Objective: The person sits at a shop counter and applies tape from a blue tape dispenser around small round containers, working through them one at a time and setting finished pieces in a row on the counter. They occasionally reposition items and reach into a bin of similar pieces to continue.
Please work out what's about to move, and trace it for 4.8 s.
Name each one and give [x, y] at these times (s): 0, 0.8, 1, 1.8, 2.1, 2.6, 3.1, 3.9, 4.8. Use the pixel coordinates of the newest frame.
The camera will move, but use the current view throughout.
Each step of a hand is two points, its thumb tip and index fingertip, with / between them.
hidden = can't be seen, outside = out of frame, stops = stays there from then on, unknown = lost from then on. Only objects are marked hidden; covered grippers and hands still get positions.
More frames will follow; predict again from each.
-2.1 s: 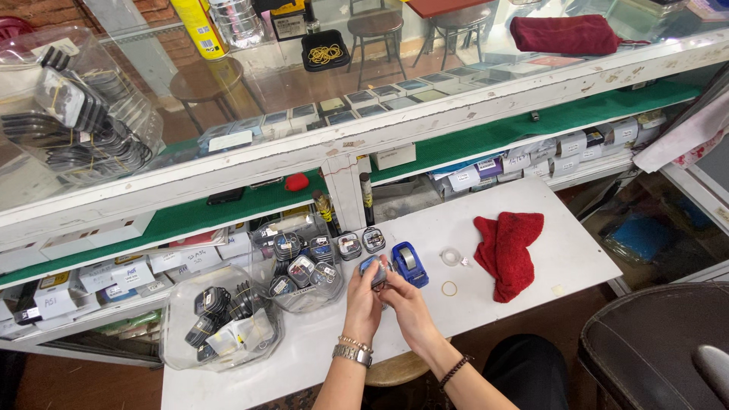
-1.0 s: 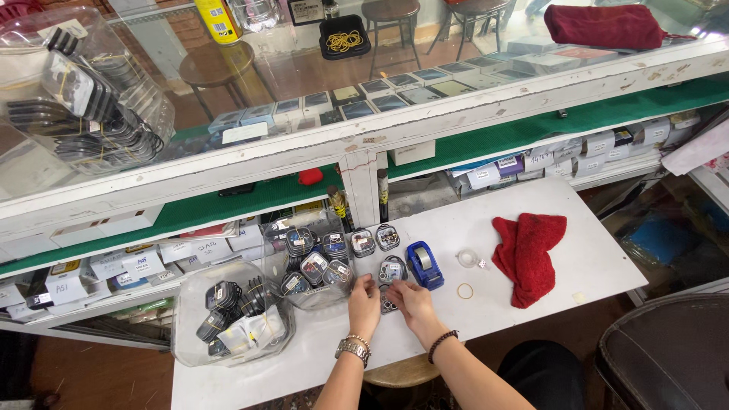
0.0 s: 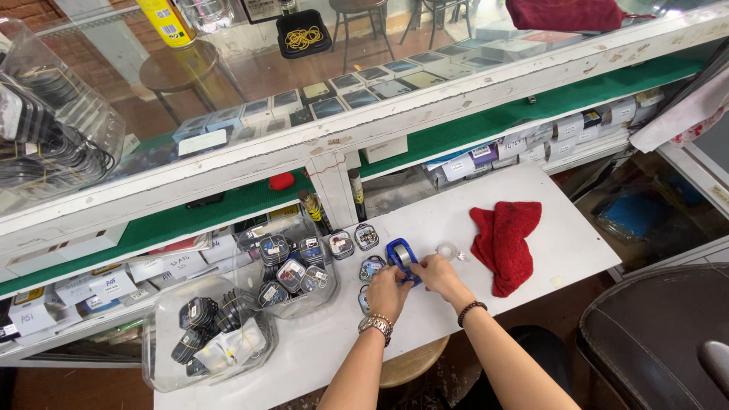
small clear plastic case: [364, 300] [364, 300] [364, 300] [371, 292] [371, 277] [371, 274] [369, 274] [362, 266] [376, 275]
left hand: [411, 284]/[402, 279] [411, 282]/[404, 280] [412, 280]/[405, 275] [373, 292]/[372, 281] [372, 277]/[372, 259] [373, 271]/[372, 256] [377, 273]/[374, 259] [366, 258]/[368, 255] [386, 271]/[381, 265]
right hand: [409, 265]/[416, 276] [415, 275]/[419, 279] [415, 277]/[421, 277] [398, 290]/[399, 289] [392, 279]/[390, 273] [391, 277]/[389, 252] [391, 274]/[387, 246] [375, 290]/[374, 256] [415, 257]/[418, 256]

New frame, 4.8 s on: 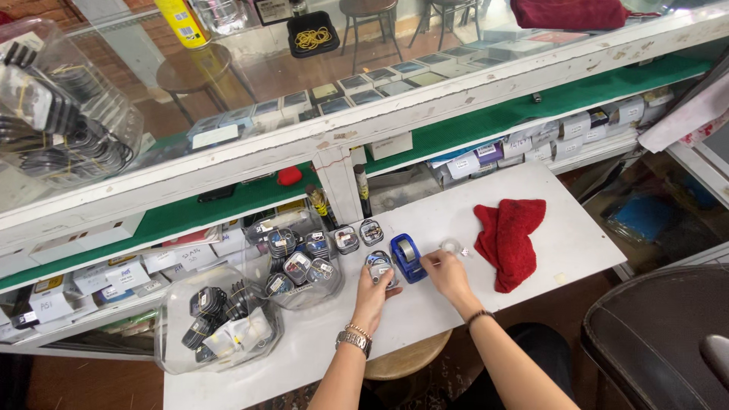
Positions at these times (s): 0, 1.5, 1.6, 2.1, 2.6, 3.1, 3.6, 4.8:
small clear plastic case: [382, 272] [390, 264] [391, 266] [391, 263] [388, 264] [392, 270] [387, 270] [371, 285]
left hand: [391, 268]/[386, 263] [396, 253]/[392, 253] [401, 256]/[394, 253] [390, 258]/[395, 255] [394, 259]/[397, 249] [389, 258]/[400, 257] [397, 264]/[398, 258] [378, 278]/[375, 274]
right hand: [420, 255]/[423, 254] [418, 276]/[422, 278] [421, 279]/[425, 279] [423, 261]/[423, 258] [408, 262]/[407, 245] [407, 267]/[401, 240] [412, 259]/[406, 233] [384, 295]/[378, 282]

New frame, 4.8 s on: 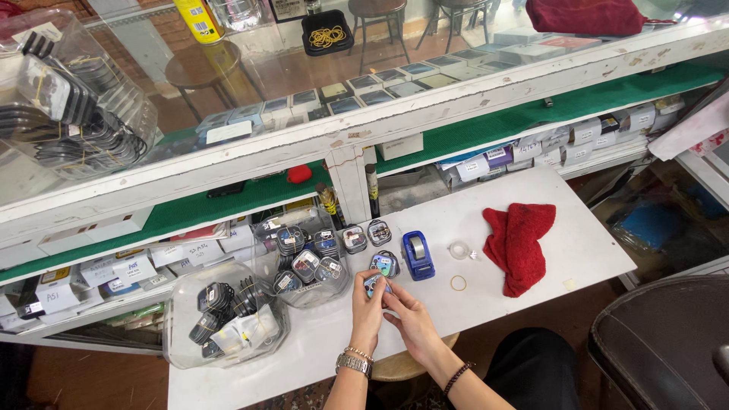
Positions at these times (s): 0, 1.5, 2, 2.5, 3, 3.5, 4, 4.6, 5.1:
small clear plastic case: [376, 286] [391, 270] hidden hidden hidden hidden hidden hidden hidden
stack of small plastic cases: [385, 264] [382, 263] [384, 277] [398, 272] [399, 274] [388, 273] [380, 276] [388, 252] [400, 216]
yellow rubber band: [458, 282] [458, 282] [458, 282] [458, 282] [457, 283] [405, 256] [402, 253] hidden hidden
left hand: [383, 279]/[380, 274] [391, 271]/[382, 258] [389, 292]/[373, 260] [399, 278]/[382, 259] [392, 264]/[396, 262] [380, 267]/[388, 259] [381, 271]/[383, 258] [387, 251]/[375, 238] [391, 252]/[394, 247]
right hand: [388, 296]/[382, 282] [397, 272]/[405, 251] [394, 292]/[399, 258] [403, 283]/[411, 261] [455, 273]/[466, 267] [406, 258]/[405, 250] [418, 235]/[396, 243] [410, 252]/[408, 242] [395, 215]/[408, 201]

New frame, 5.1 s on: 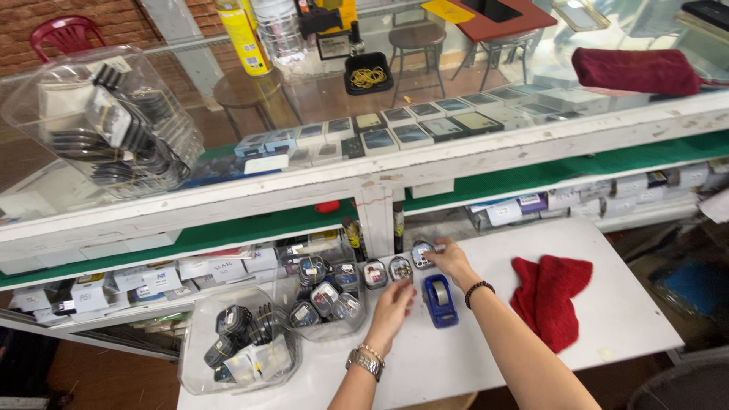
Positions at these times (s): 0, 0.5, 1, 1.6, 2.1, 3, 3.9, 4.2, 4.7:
stack of small plastic cases: [346, 306] [348, 303] [349, 300] [345, 285] [388, 304] [404, 341] [408, 356] stops
left hand: [411, 287]/[414, 281] [382, 273]/[387, 272] [359, 297]/[349, 281] [344, 258]/[357, 255] [388, 255]/[402, 262] [411, 317]/[395, 307] [437, 316]/[431, 310] [438, 313]/[432, 310] [432, 311]/[428, 299]
right hand: [417, 249]/[432, 235] [413, 234]/[419, 225] [386, 284]/[382, 280] [378, 274]/[376, 263] [406, 297]/[411, 291] [446, 288]/[449, 291] [441, 300]/[442, 308] [442, 307]/[443, 314] [442, 306]/[448, 306]

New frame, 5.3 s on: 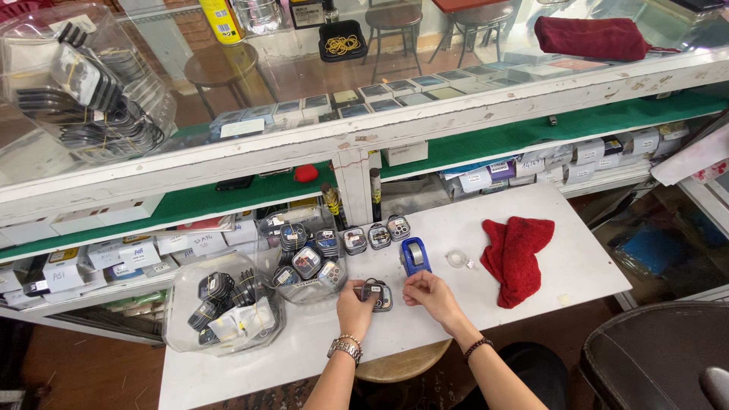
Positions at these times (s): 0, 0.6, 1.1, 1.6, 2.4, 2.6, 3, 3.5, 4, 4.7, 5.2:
small clear plastic case: [371, 290] [379, 279] [378, 277] [358, 270] [375, 265] [367, 268] [389, 278] [400, 283] [402, 284] [404, 283] [392, 270]
left hand: [379, 290]/[365, 281] [382, 278]/[384, 273] [391, 280]/[386, 275] [370, 267]/[365, 266] [375, 263]/[381, 258] [371, 263]/[376, 259] [399, 276]/[394, 275] [409, 270]/[412, 271] [410, 271]/[414, 270] [410, 269]/[413, 270] [403, 263]/[393, 261]
right hand: [405, 288]/[405, 285] [396, 279]/[400, 279] [396, 282]/[401, 282] [400, 275]/[394, 254] [391, 279]/[382, 263] [377, 294]/[369, 285] [427, 265]/[429, 265] [417, 266]/[424, 271] [417, 279]/[421, 284] [419, 282]/[421, 285] [414, 276]/[422, 282]

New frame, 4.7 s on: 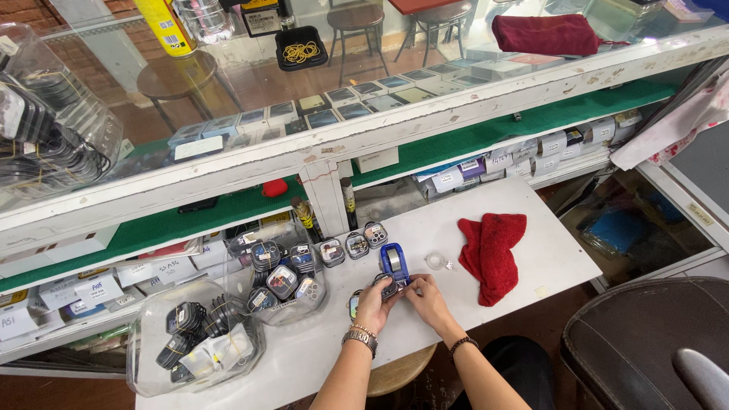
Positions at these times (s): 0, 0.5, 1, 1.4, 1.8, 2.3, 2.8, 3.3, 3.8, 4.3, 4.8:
small clear plastic case: [386, 287] [373, 275] [371, 270] [374, 271] [372, 268] [371, 269] [369, 270] [355, 273] [351, 270] [349, 267] [356, 270]
left hand: [391, 273]/[394, 273] [383, 267]/[373, 265] [377, 273]/[366, 260] [376, 266]/[381, 257] [375, 266]/[380, 257] [376, 266]/[379, 258] [374, 271]/[377, 259] [360, 263]/[360, 261] [361, 265]/[354, 258] [361, 262]/[351, 256] [358, 259]/[358, 257]
right hand: [401, 285]/[404, 287] [396, 279]/[404, 284] [398, 274]/[396, 279] [398, 269]/[402, 271] [393, 276]/[401, 277] [387, 273]/[395, 275] [384, 274]/[396, 272] [383, 255]/[381, 252] [369, 267]/[371, 273] [378, 265]/[382, 259] [373, 262]/[380, 254]

